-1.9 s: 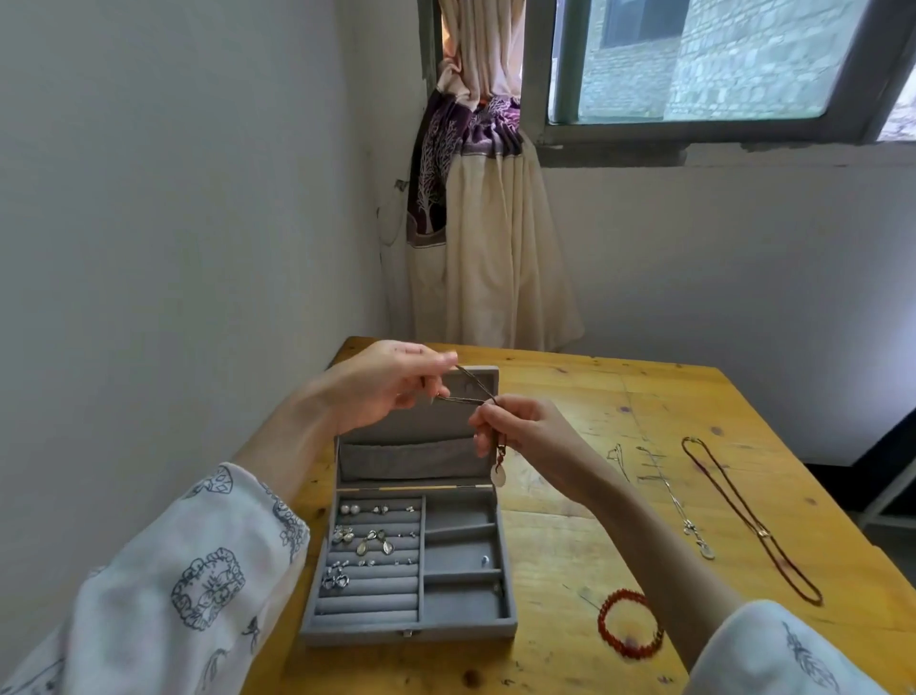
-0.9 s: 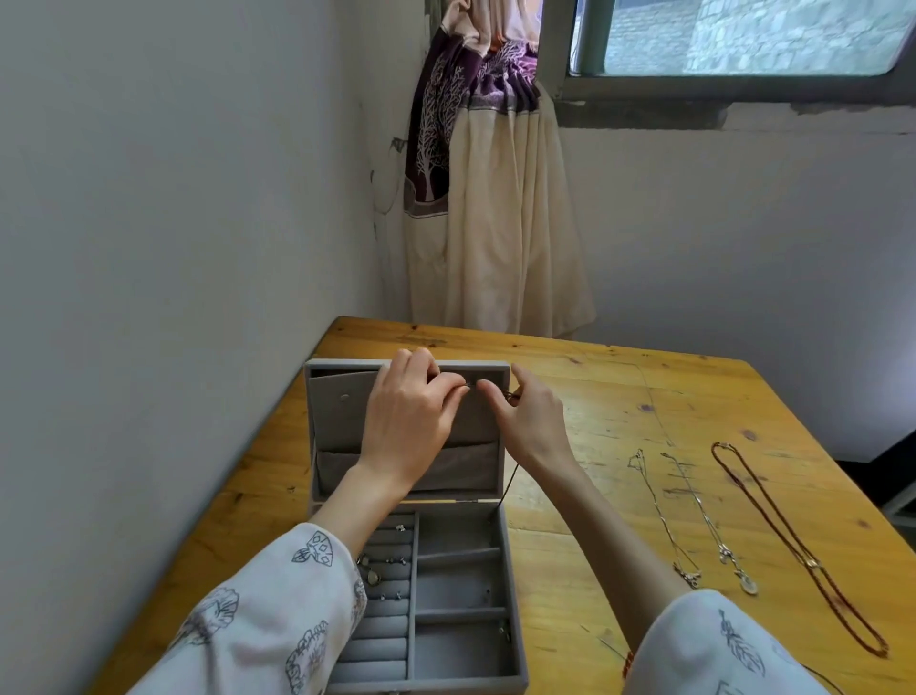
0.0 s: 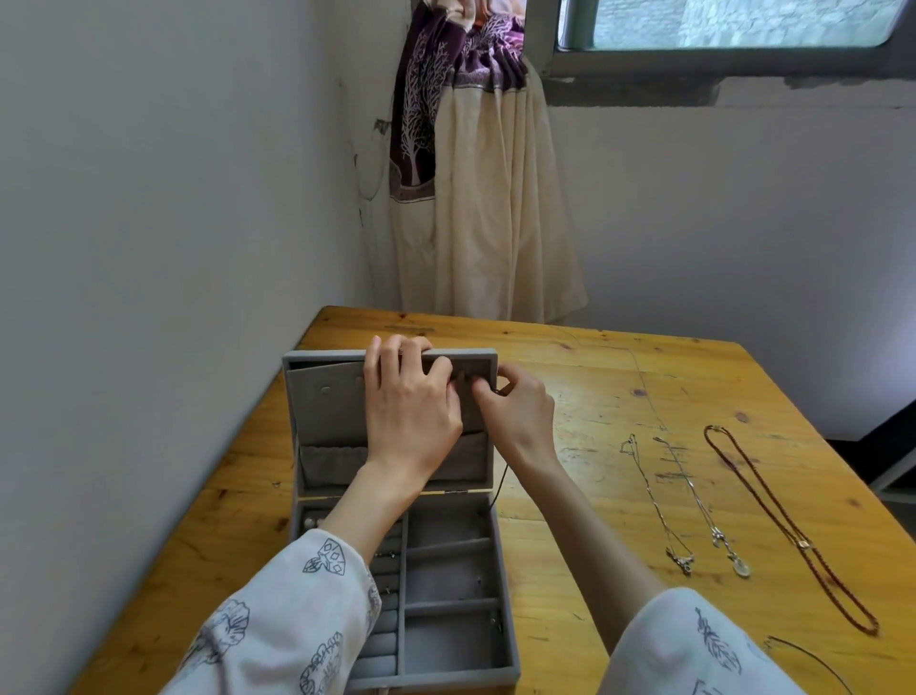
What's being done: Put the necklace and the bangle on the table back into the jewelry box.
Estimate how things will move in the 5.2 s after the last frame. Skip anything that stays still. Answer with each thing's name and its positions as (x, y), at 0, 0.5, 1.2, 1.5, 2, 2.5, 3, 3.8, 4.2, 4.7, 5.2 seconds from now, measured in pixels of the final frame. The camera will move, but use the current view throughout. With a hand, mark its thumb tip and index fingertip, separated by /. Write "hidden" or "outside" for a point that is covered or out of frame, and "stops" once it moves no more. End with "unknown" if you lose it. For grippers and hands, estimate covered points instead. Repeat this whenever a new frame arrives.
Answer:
brown cord necklace with round pendant: (494, 394) (476, 410) (462, 405) stops
thin silver necklace with small charm: (654, 504) (654, 504) (654, 504) (654, 504) (654, 504) (660, 499) (641, 616) outside outside (538, 635) (487, 540)
left hand: (443, 383)/(436, 379) (445, 392)/(437, 395) (437, 429)/(425, 413) (453, 494)/(454, 441) (604, 559)/(603, 502) (595, 533)/(600, 504) (635, 585)/(637, 521) (492, 584)/(522, 590) (567, 680)/(590, 676) (501, 613)/(513, 615) (440, 503)/(451, 508)
right hand: (477, 375)/(474, 367) (475, 411)/(471, 421) (486, 500)/(502, 470) (535, 516)/(522, 497) (674, 491)/(667, 490) (647, 508)/(658, 528) (623, 507)/(622, 513) (537, 628)/(516, 657) (533, 582)/(516, 588) (523, 544)/(515, 594) (448, 470)/(444, 508)

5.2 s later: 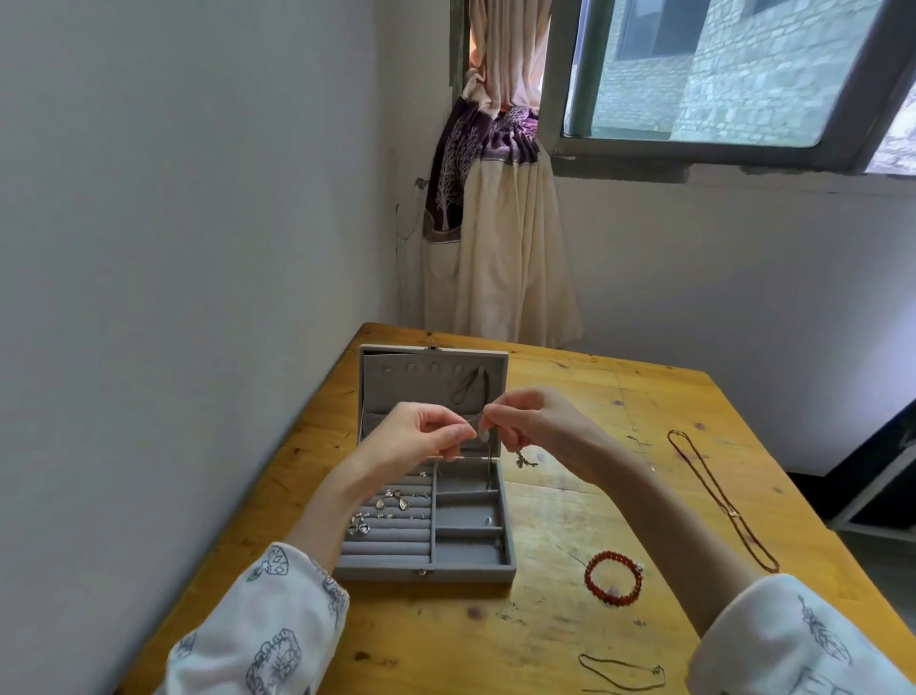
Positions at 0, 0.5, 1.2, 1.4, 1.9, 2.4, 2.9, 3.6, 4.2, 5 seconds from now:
thin silver necklace with small charm: (501, 446) (456, 369) (457, 383) (449, 391) (459, 407) stops
long brown beaded necklace: (724, 502) (724, 502) (724, 502) (724, 502) (724, 502) (724, 502) (717, 485) (685, 421) (594, 480) (559, 552)
left hand: (472, 429)/(479, 433) (444, 358)/(438, 360) (446, 366)/(435, 367) (439, 387)/(432, 387) (444, 448)/(448, 435) (574, 504)/(581, 466) (593, 514)/(593, 482) (696, 363)/(697, 352) (561, 489)/(585, 484) (518, 507)/(534, 499)
right hand: (478, 408)/(475, 429) (461, 369)/(461, 382) (463, 381)/(456, 398) (454, 390)/(444, 409) (480, 438)/(478, 423) (654, 482)/(640, 482) (729, 512)/(737, 515) (725, 280)/(722, 286) (599, 367)/(575, 375) (540, 484)/(512, 504)

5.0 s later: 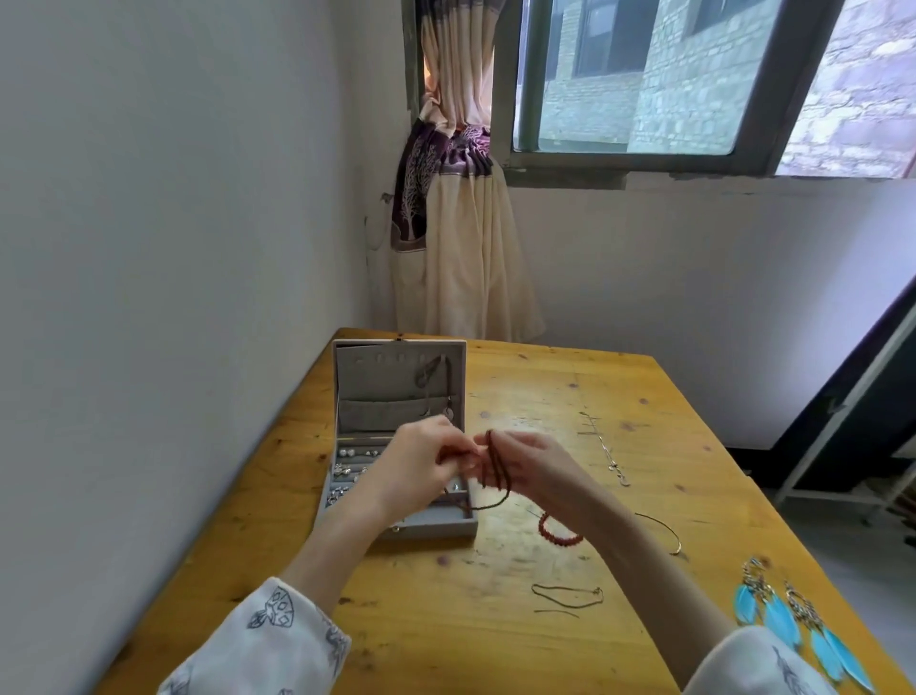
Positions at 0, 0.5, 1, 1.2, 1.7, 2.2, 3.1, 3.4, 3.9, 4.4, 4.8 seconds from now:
long brown beaded necklace: (491, 470) (476, 489) (464, 480) (452, 486) (426, 468) (428, 438) (400, 377) (398, 369) stops
left hand: (468, 454)/(481, 447) (453, 473)/(458, 462) (461, 469)/(464, 456) (442, 465)/(447, 466) (414, 445)/(418, 451) (404, 435)/(399, 415) (391, 359)/(396, 352) (391, 355)/(388, 349) (395, 349)/(387, 349) (390, 349)/(384, 353) (386, 351)/(379, 353)
right hand: (485, 434)/(462, 451) (476, 455)/(480, 473) (449, 440)/(461, 468) (442, 435)/(454, 466) (432, 450)/(427, 486) (453, 401)/(445, 436) (404, 364)/(398, 375) (406, 359)/(399, 369) (412, 351)/(402, 367) (412, 350)/(402, 372) (407, 348)/(407, 364)

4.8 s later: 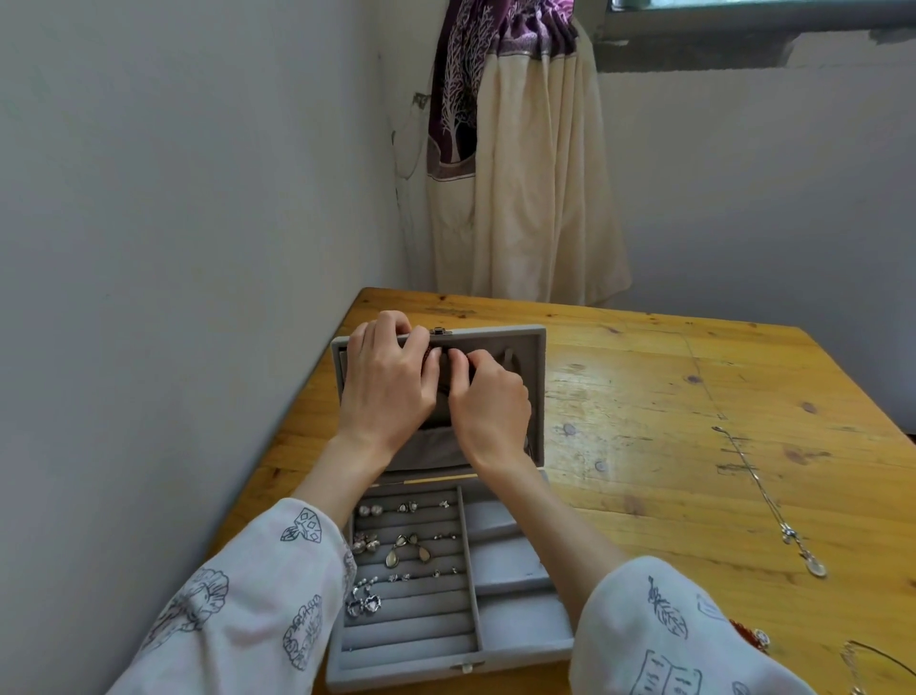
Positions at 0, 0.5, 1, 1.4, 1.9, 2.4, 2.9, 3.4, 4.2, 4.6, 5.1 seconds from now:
red bead bracelet: (746, 636) (746, 636) (746, 636) (746, 636) (738, 649) (731, 662) (708, 651) (509, 508) (509, 505) (510, 504) (510, 515)
left hand: (425, 349)/(414, 352) (430, 350)/(412, 354) (422, 374)/(416, 361) (407, 372)/(416, 332) (510, 476)/(512, 406) outside/(740, 656) (712, 641)/(709, 634) (477, 500)/(482, 492) (493, 526)/(486, 511) (476, 515)/(485, 507) (494, 512)/(496, 490)
right hand: (459, 344)/(458, 366) (452, 359)/(436, 393) (453, 388)/(444, 400) (475, 438)/(477, 421) (620, 544)/(599, 540) outside/(748, 640) (748, 652)/(736, 632) (546, 515)/(542, 498) (538, 521)/(526, 507) (541, 515)/(539, 516) (547, 527)/(536, 495)

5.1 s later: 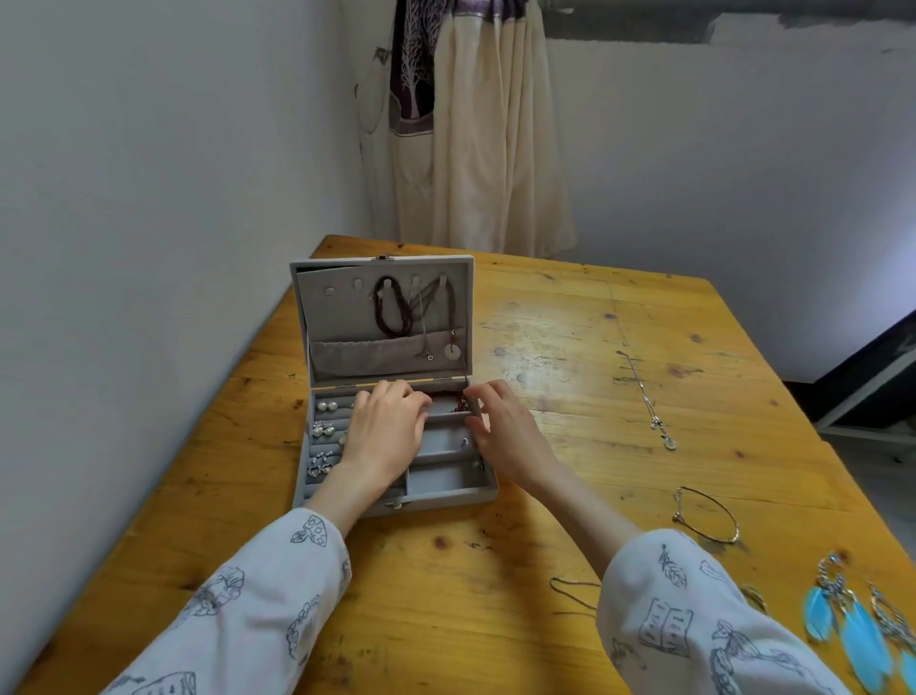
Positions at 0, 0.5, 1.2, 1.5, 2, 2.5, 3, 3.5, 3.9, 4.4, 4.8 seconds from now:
thin silver bangle: (706, 514) (682, 520) (571, 537) (485, 488) (448, 425) (446, 442) stops
thin dark chain bracelet: (575, 592) (575, 592) (575, 592) (575, 592) (575, 592) (575, 592) (586, 590) (586, 599) (600, 584) (519, 545) (457, 460)
left hand: (427, 401)/(431, 388) (530, 542)/(551, 496) (563, 558)/(537, 479) (466, 506)/(473, 497) (420, 411)/(426, 407) (424, 430)/(430, 417) (569, 606)/(576, 575) (572, 594)/(569, 582) (597, 560)/(605, 573) (490, 546)/(496, 528) (422, 457)/(427, 454)
right hand: (470, 415)/(463, 392) (675, 501)/(673, 492) (560, 494)/(561, 499) (508, 454)/(500, 443) (481, 409)/(469, 411) (508, 428)/(497, 426) (620, 582)/(611, 568) (617, 614)/(617, 605) (607, 607)/(605, 600) (549, 550)/(546, 551) (485, 454)/(487, 462)

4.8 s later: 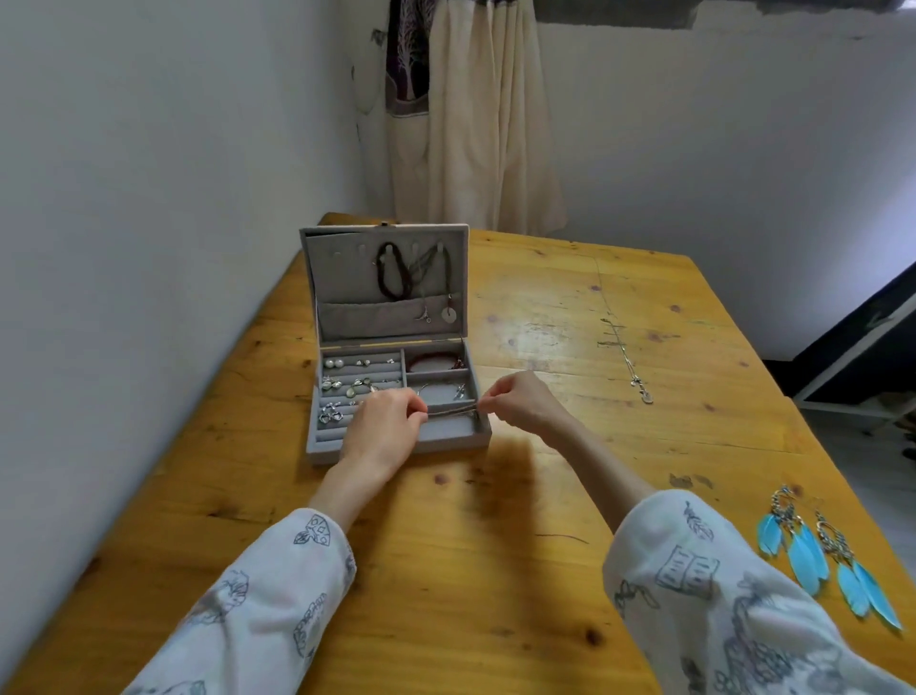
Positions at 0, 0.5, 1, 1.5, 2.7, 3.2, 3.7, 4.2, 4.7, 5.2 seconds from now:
pale green bracelet with red beads: (708, 538) (708, 538) (708, 538) (676, 522) (439, 384) (448, 392) stops
silver necklace with oval pendant: (628, 364) (628, 364) (628, 364) (628, 364) (628, 364) (628, 364) (628, 364) (625, 362) (661, 411) (719, 500)
left hand: (422, 403)/(425, 403) (423, 410)/(420, 397) (540, 513)/(550, 493) (565, 529)/(579, 490) (428, 377)/(422, 373) (444, 360)/(447, 356) (587, 414)/(579, 377) (584, 416)/(576, 381) (666, 417)/(673, 389) (681, 508)/(680, 511)
right hand: (478, 403)/(479, 411) (471, 402)/(470, 403) (584, 479)/(572, 473) (662, 518)/(664, 518) (458, 365)/(454, 370) (481, 371)/(477, 370) (633, 373)/(647, 369) (633, 382)/(633, 381) (684, 381)/(679, 391) (751, 507)/(755, 515)

